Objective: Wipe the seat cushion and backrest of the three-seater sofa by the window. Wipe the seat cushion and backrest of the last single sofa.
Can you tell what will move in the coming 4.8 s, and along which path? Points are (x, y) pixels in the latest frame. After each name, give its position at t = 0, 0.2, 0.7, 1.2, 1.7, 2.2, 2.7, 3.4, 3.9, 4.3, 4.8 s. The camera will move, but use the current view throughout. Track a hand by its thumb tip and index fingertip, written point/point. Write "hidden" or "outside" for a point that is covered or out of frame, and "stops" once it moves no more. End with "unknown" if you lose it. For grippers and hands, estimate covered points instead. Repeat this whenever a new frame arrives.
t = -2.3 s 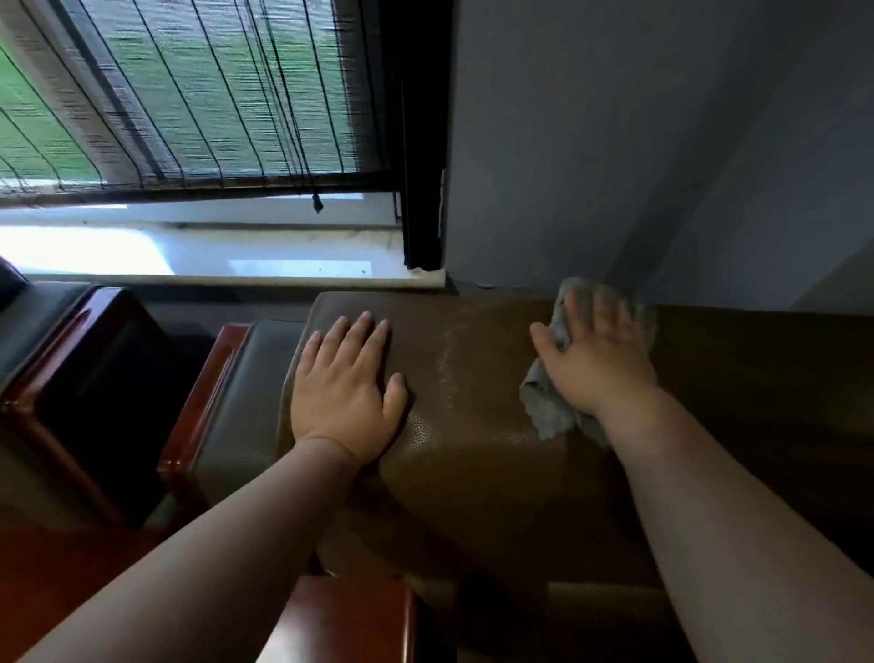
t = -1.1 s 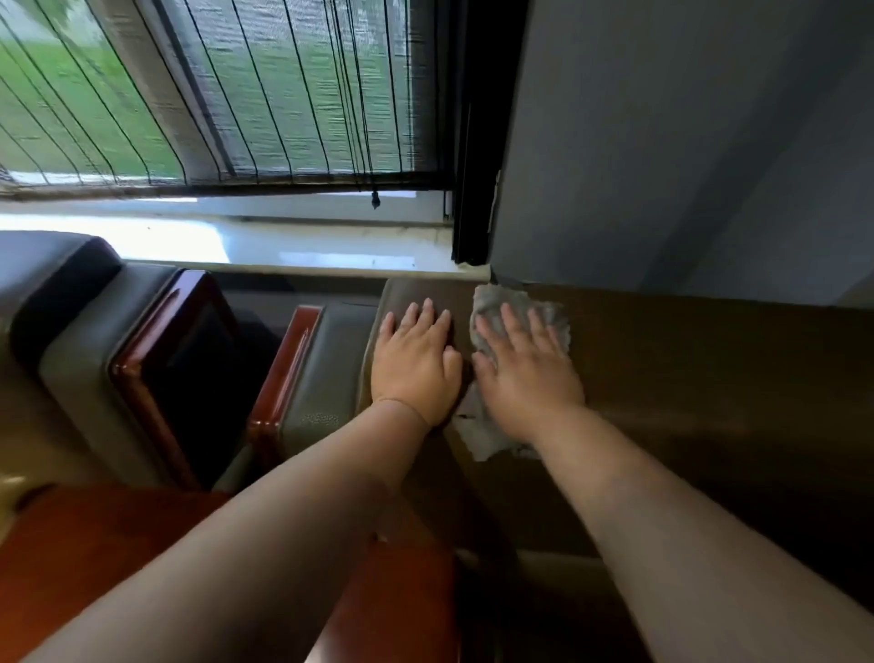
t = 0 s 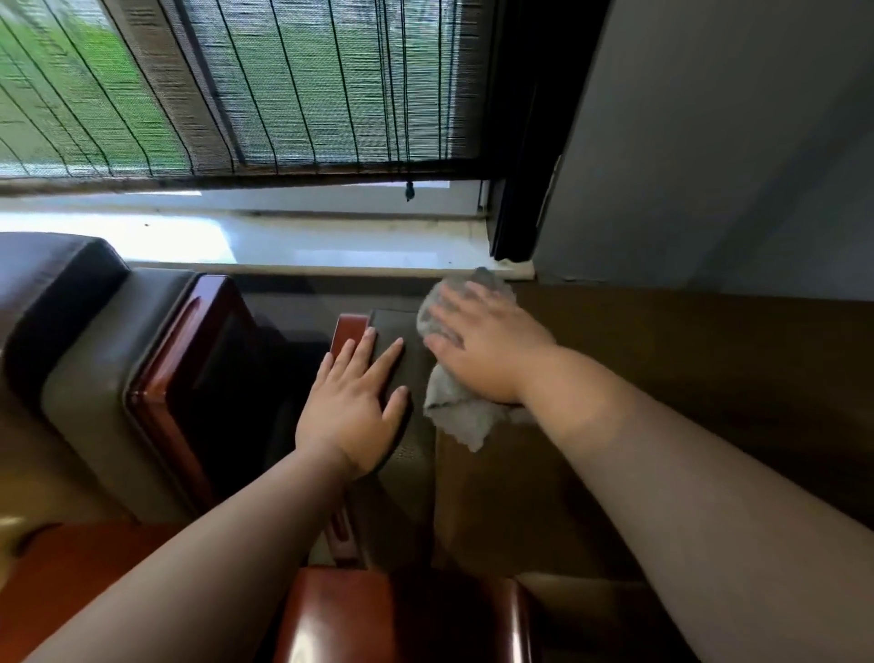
gray cleaning cloth: (462, 362) (540, 353) (621, 448) outside hidden hidden hidden hidden hidden hidden hidden
left hand: (406, 380)/(398, 333) (406, 381)/(397, 333) (400, 383)/(384, 338) outside unknown
right hand: (434, 330)/(435, 296) (495, 334)/(528, 287) (593, 481)/(587, 429) outside unknown

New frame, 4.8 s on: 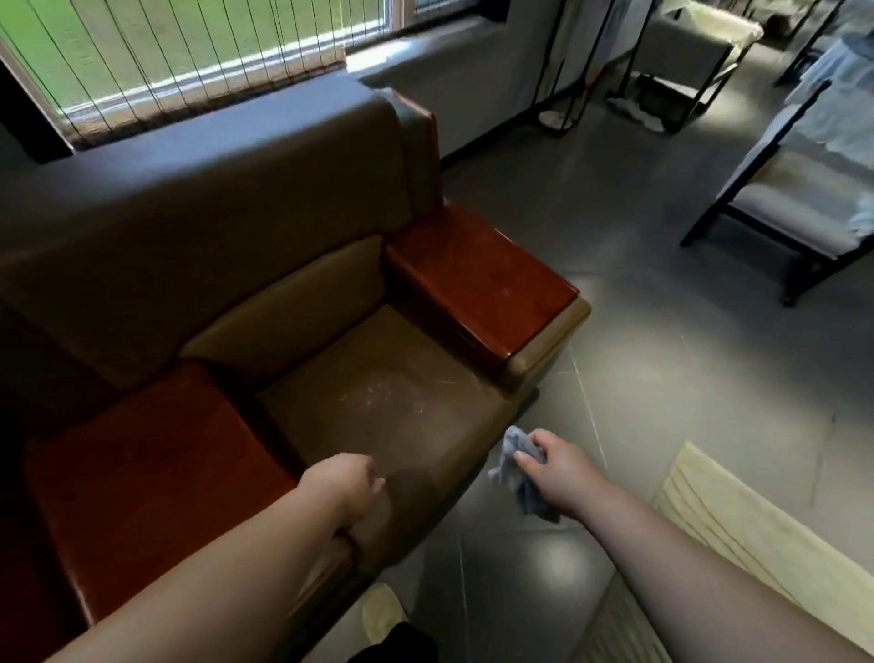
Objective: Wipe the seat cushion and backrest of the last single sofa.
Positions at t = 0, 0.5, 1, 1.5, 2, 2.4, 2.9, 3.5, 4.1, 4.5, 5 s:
gray cleaning cloth: (522, 470) (514, 428) (496, 365) (475, 394) (453, 376) (468, 384) (475, 385) (450, 379) (432, 345) (421, 339) (399, 341)
left hand: (384, 476)/(374, 470) (378, 457)/(362, 456) (429, 404)/(411, 402) (393, 416)/(366, 406) (393, 420)/(368, 407) (398, 416)/(370, 403) (437, 400)/(423, 377) (435, 397)/(420, 376) (401, 379)/(379, 361) (399, 383)/(377, 366) (399, 389)/(378, 370)
right hand: (516, 453)/(524, 460) (514, 419)/(519, 419) (499, 377)/(503, 370) (467, 406)/(473, 389) (441, 388)/(448, 369) (461, 396)/(465, 375) (462, 399)/(470, 379) (444, 395)/(436, 378) (427, 354)/(431, 336) (418, 346)/(419, 328) (395, 355)/(389, 337)

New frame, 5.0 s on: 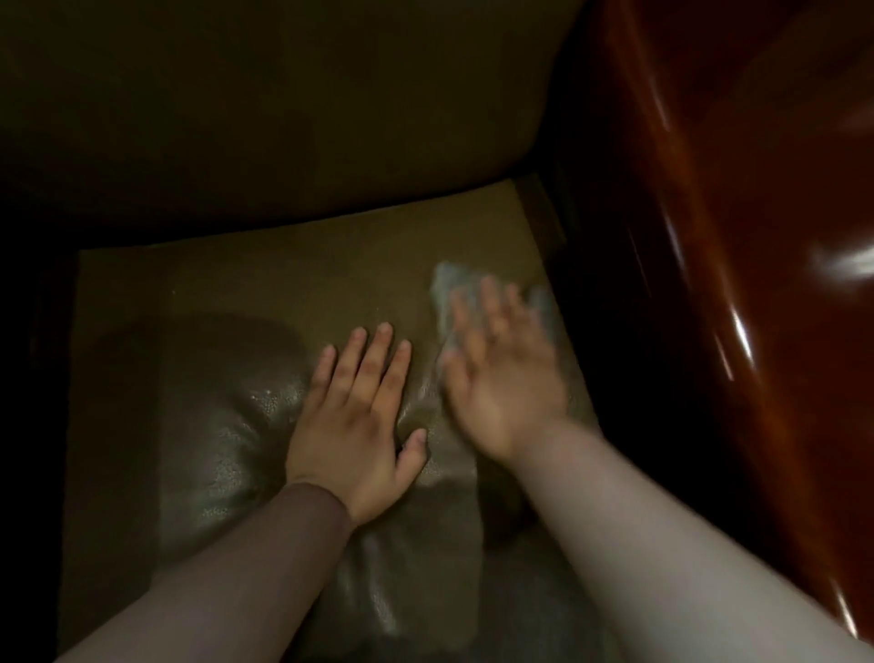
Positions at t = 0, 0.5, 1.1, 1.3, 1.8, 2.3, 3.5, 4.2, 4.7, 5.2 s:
gray cleaning cloth: (485, 312) (463, 343) (482, 253) (489, 219) (420, 280) (372, 277) (209, 350) (219, 259) (205, 260) (146, 270)
left hand: (416, 431)/(393, 350) (415, 435)/(393, 353) (403, 401)/(360, 327) (376, 345)/(323, 287) (374, 352)/(324, 295) (363, 349)/(311, 289) (176, 405)/(131, 351) (168, 413)/(111, 370) (150, 453)/(78, 408) (151, 457)/(82, 409)
right hand: (452, 342)/(466, 282) (432, 383)/(442, 316) (476, 281)/(475, 237) (455, 225)/(476, 186) (397, 323)/(384, 259) (354, 304)/(345, 268) (197, 408)/(182, 347) (173, 286)/(187, 236) (133, 288)/(186, 242) (68, 301)/(131, 257)

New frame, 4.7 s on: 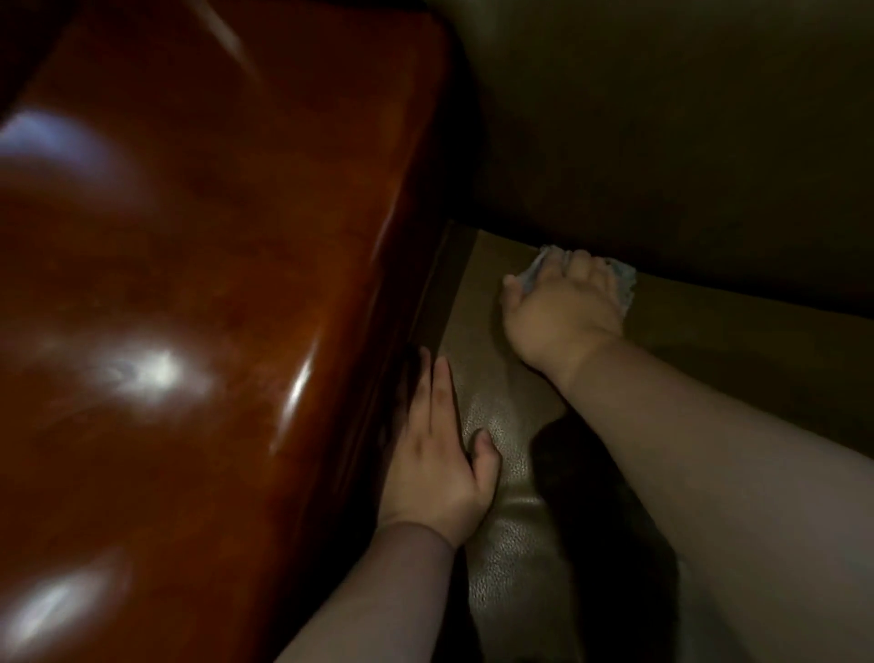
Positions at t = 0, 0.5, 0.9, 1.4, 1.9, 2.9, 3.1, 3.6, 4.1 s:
gray cleaning cloth: (576, 276) (527, 265) (492, 258) (502, 335) (496, 501) (411, 539) (462, 392) (464, 476) (697, 453)
left hand: (481, 427)/(435, 357) (480, 431)/(437, 359) (476, 438)/(435, 367) (475, 430)/(435, 360) (435, 575)/(396, 477) (410, 653)/(358, 566) (411, 650)/(357, 564) (412, 657)/(357, 566) (411, 655)/(370, 561)
right hand: (514, 277)/(556, 251) (469, 268)/(509, 247) (441, 291)/(464, 241) (466, 362)/(475, 300) (467, 577)/(462, 479) (368, 612)/(363, 524) (418, 424)/(435, 363) (434, 525)/(439, 434) (644, 465)/(681, 410)

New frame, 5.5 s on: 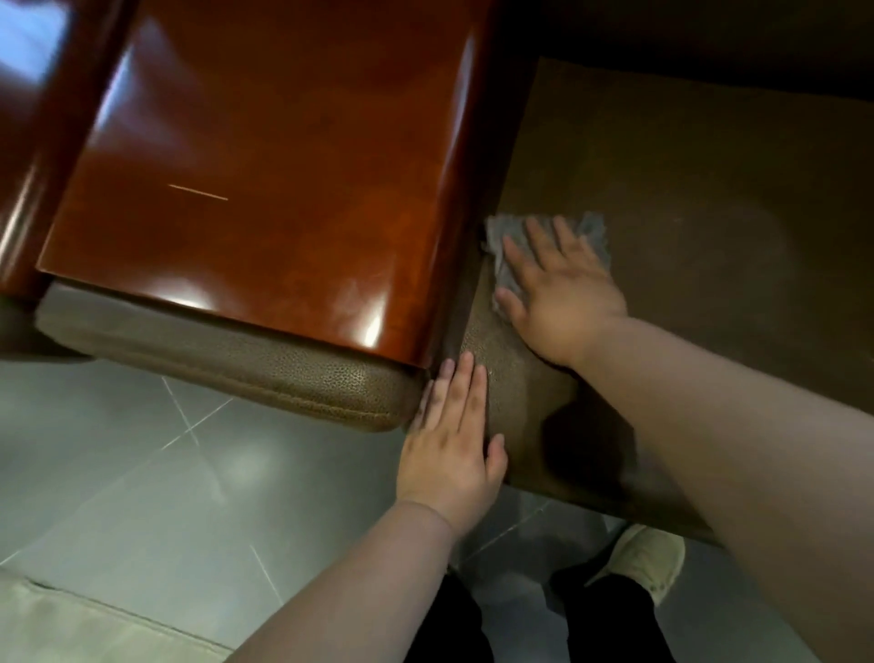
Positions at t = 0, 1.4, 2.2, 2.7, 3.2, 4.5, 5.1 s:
gray cleaning cloth: (544, 254) (574, 358) (565, 376) (594, 380) (584, 416) (773, 390) (668, 246)
left hand: (494, 433)/(474, 364) (432, 310)/(439, 235) (426, 307)/(434, 236) (428, 308)/(433, 237) (432, 306)/(435, 238) (430, 301)/(430, 234) (422, 313)/(427, 241)
right hand: (502, 284)/(510, 231) (530, 395)/(560, 333) (527, 403)/(548, 342) (546, 408)/(569, 356) (530, 432)/(566, 386) (716, 367)/(778, 352) (608, 253)/(661, 218)

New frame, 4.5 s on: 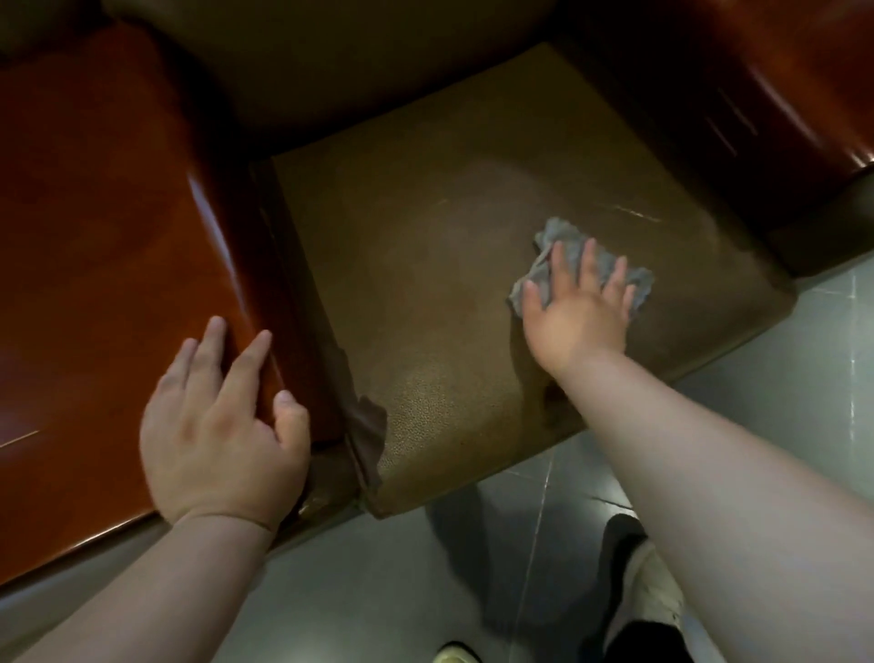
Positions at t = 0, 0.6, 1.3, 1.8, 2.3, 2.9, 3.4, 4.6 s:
gray cleaning cloth: (576, 268) (445, 225) (383, 374) outside hidden outside outside outside
left hand: (282, 383)/(252, 334) (286, 397)/(255, 340) (299, 404)/(269, 347) (90, 231)/(130, 264) unknown
right hand: (533, 279)/(562, 243) (409, 256)/(428, 210) (401, 405)/(359, 380) outside/(115, 13) unknown

